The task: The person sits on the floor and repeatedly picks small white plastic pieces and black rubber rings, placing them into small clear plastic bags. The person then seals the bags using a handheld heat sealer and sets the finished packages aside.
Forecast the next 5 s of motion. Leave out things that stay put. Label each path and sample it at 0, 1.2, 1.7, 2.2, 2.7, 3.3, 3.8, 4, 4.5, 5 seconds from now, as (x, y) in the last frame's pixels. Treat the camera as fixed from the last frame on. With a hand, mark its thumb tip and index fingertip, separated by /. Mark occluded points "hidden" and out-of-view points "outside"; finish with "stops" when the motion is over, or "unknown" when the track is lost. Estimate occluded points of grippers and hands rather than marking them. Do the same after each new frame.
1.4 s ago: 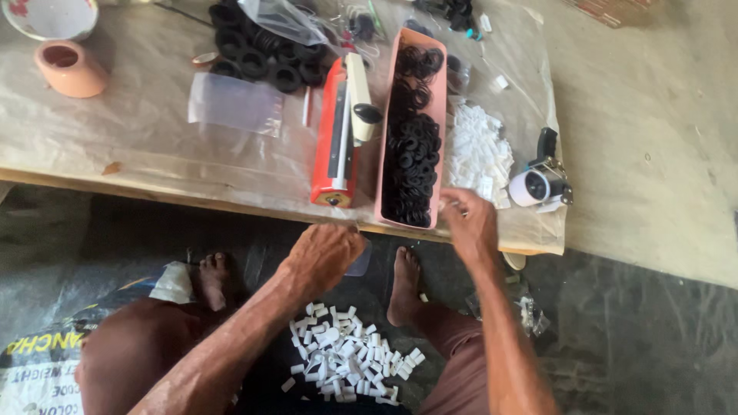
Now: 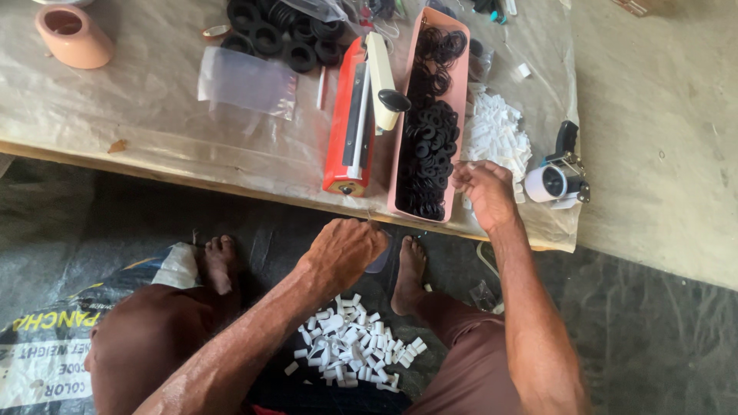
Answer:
small clear plastic bag: (378, 256) (378, 257) (377, 257) (372, 245) (367, 238) (372, 249) (372, 270) stops
bunch of thin black rubber rings: hidden hidden (457, 164) hidden hidden (488, 122) (411, 267) (404, 275) (392, 270) hidden
left hand: (366, 246)/(370, 240) (360, 250)/(369, 241) (356, 248)/(364, 240) (355, 249)/(358, 242) (353, 250)/(352, 241) (346, 250)/(361, 239) (362, 264)/(363, 253) (357, 263)/(364, 254) (360, 263)/(370, 252) (358, 261)/(373, 250)
right hand: (472, 169)/(467, 171) (427, 153)/(435, 155) (458, 140)/(457, 141) (480, 69)/(479, 77) (452, 77)/(452, 86) (503, 107)/(503, 114) (430, 240)/(415, 249) (423, 248)/(410, 257) (407, 240)/(391, 249) (393, 248)/(389, 253)

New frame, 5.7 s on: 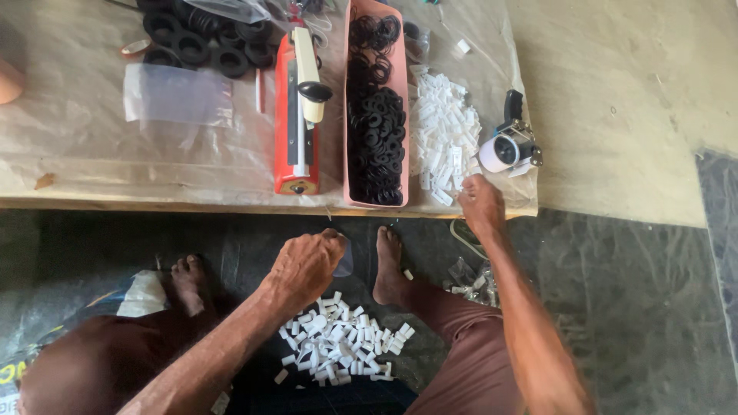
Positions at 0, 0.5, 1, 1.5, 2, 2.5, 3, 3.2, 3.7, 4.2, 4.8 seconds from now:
small clear plastic bag: (343, 258) (346, 256) (347, 257) (347, 257) (345, 258) (346, 252) (338, 249) (338, 245) (340, 264) (339, 243) (326, 251)
small flat white plastic pieces: (442, 197) (442, 189) (461, 177) (461, 177) (460, 178) (454, 182) (349, 266) (361, 267) (340, 270) hidden hidden
left hand: (324, 255)/(332, 251) (326, 257)/(336, 244) (327, 257)/(339, 239) (327, 260)/(340, 238) (321, 263)/(336, 240) (326, 252)/(338, 233) (327, 260)/(336, 242) (326, 265)/(334, 254) (325, 266)/(332, 248) (318, 262)/(329, 249) (313, 257)/(315, 254)
right hand: (457, 193)/(465, 183) (444, 197)/(451, 186) (463, 183)/(461, 176) (453, 171)/(467, 163) (456, 185)/(455, 176) (444, 185)/(445, 173) (361, 260)/(355, 263) (349, 256)/(352, 253) (361, 255)/(336, 253) (359, 270)/(343, 260) (344, 235)/(341, 223)

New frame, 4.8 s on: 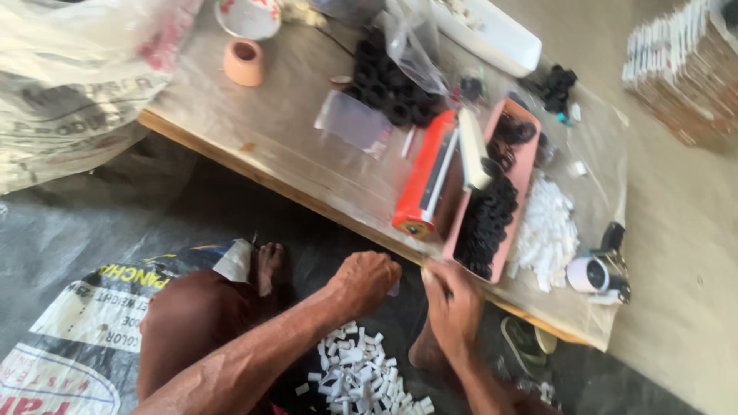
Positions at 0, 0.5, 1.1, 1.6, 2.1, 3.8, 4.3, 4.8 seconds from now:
small clear plastic bag: (394, 285) (357, 261) (394, 280) (400, 285) (396, 277) hidden (411, 248) (412, 261)
small flat white plastic pieces: hidden (358, 258) hidden hidden hidden hidden (412, 240) (414, 251)
thick black rubber grommet: hidden hidden (442, 224) (403, 303) (401, 294) hidden hidden (409, 274)
left hand: (381, 286)/(383, 284) (379, 301)/(384, 286) (378, 283)/(387, 275) (382, 291)/(395, 285) (380, 289)/(395, 279) unknown
right hand: (426, 277)/(426, 265) (387, 131)/(387, 129) (442, 239)/(453, 205) (402, 317)/(412, 290) (400, 312)/(415, 285) (461, 296)/(475, 288) (415, 274)/(423, 270) (398, 283)/(405, 283)

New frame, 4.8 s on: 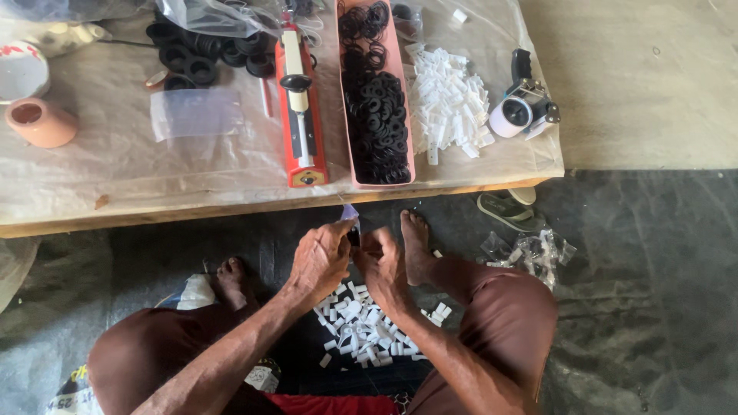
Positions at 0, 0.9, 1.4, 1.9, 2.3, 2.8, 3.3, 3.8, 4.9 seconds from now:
small clear plastic bag: (352, 224) (349, 217) (360, 229) (363, 246) (355, 251) (379, 268) (357, 332) (350, 326) (367, 319)
small flat white plastic pieces: (348, 213) (342, 212) (360, 220) (360, 239) (360, 255) (360, 277) (328, 348) (322, 339) hidden
thick black rubber grommet: (354, 237) (367, 238) (362, 244) (357, 249) (367, 258) (380, 271) (363, 340) (347, 333) hidden
left hand: (345, 241)/(354, 219) (353, 250)/(361, 218) (351, 251)/(358, 232) (343, 239)/(351, 229) (337, 247)/(361, 231) (359, 280)/(364, 271) (334, 342)/(350, 326) (312, 334)/(341, 308) (340, 335)/(339, 314)
right hand: (354, 249)/(361, 246) (358, 239)/(367, 230) (368, 235)/(373, 244) (374, 243)/(374, 246) (371, 235)/(373, 233) (405, 250)/(398, 245) (386, 347)/(379, 330) (378, 338)/(382, 328) (396, 317)/(404, 313)

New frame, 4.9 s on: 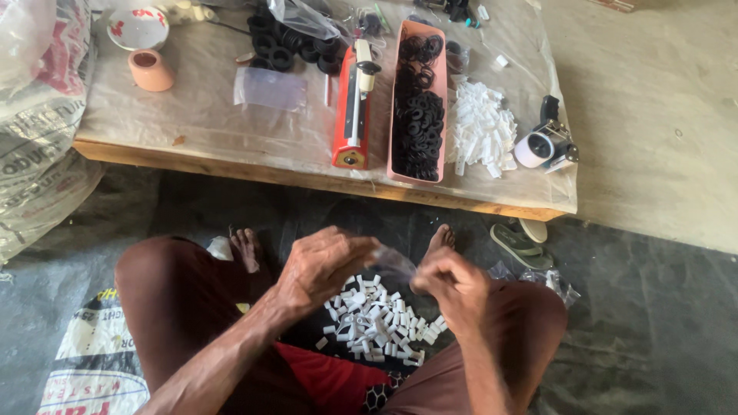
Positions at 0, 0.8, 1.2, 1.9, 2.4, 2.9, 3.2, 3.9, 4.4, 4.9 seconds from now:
small clear plastic bag: (390, 262) (373, 267) (381, 271) (370, 250) (376, 257) (382, 255) (382, 268) (370, 236) (358, 145) (350, 123)
small flat white plastic pieces: hidden (348, 271) (359, 284) (349, 272) (353, 273) (351, 257) (350, 247) (348, 225) (340, 134) (337, 113)
thick black rubber grommet: hidden (375, 275) (383, 284) (370, 265) (376, 268) (374, 259) (373, 254) (371, 242) (360, 150) (356, 127)
left hand: (369, 261)/(371, 242) (357, 243)/(368, 221) (372, 265)/(377, 243) (359, 236)/(363, 238) (366, 245)/(368, 247) (365, 243)/(367, 244) (378, 261)/(380, 260) (355, 243)/(370, 224) (352, 142)/(349, 133) (350, 119)/(344, 119)
right hand: (412, 271)/(418, 273) (409, 263)/(413, 264) (418, 261)/(419, 262) (395, 264)/(394, 260) (398, 263)/(400, 261) (408, 263)/(411, 252) (374, 268)/(393, 256) (406, 209)/(401, 216) (392, 133)/(390, 150) (408, 35)/(414, 44)

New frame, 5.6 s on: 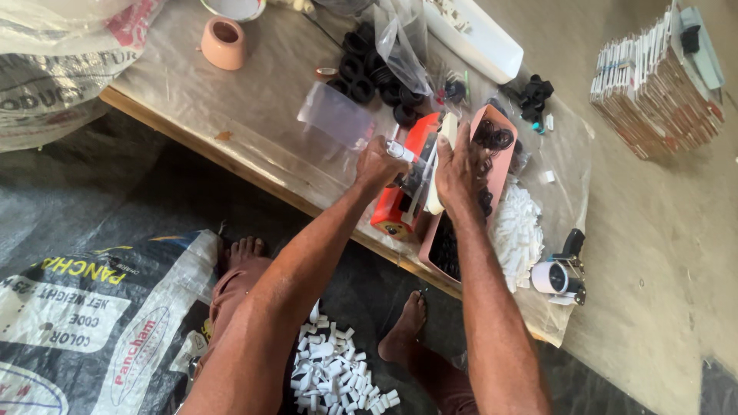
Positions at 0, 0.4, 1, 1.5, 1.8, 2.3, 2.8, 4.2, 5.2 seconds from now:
small clear plastic bag: (406, 164) (403, 160) (407, 155) (409, 153) (408, 152) (408, 153) (390, 163) (404, 314) (394, 325)
small flat white plastic pieces: (399, 151) (399, 151) (404, 147) (406, 145) (404, 145) (404, 146) (387, 148) (395, 292) (386, 299)
thick black rubber grommet: hidden hidden hidden hidden hidden hidden (392, 178) (403, 322) (392, 331)
cream lever arm of the red heat sealer: (442, 161) (437, 157) (439, 151) (440, 154) (438, 152) (438, 155) (461, 155) (475, 177) (475, 177)
left hand: (407, 166)/(394, 154) (407, 163)/(393, 152) (411, 157)/(396, 142) (410, 158)/(396, 143) (410, 159)/(395, 142) (409, 159)/(394, 142) (392, 164)/(394, 151) (403, 322)/(400, 287) (391, 320)/(393, 281)
right hand: (440, 139)/(465, 123) (428, 153)/(454, 142) (425, 149)/(458, 138) (425, 150)/(456, 139) (424, 150)/(454, 140) (424, 151)/(453, 141) (478, 127)/(508, 103) (430, 337)/(432, 327) (423, 339)/(431, 317)

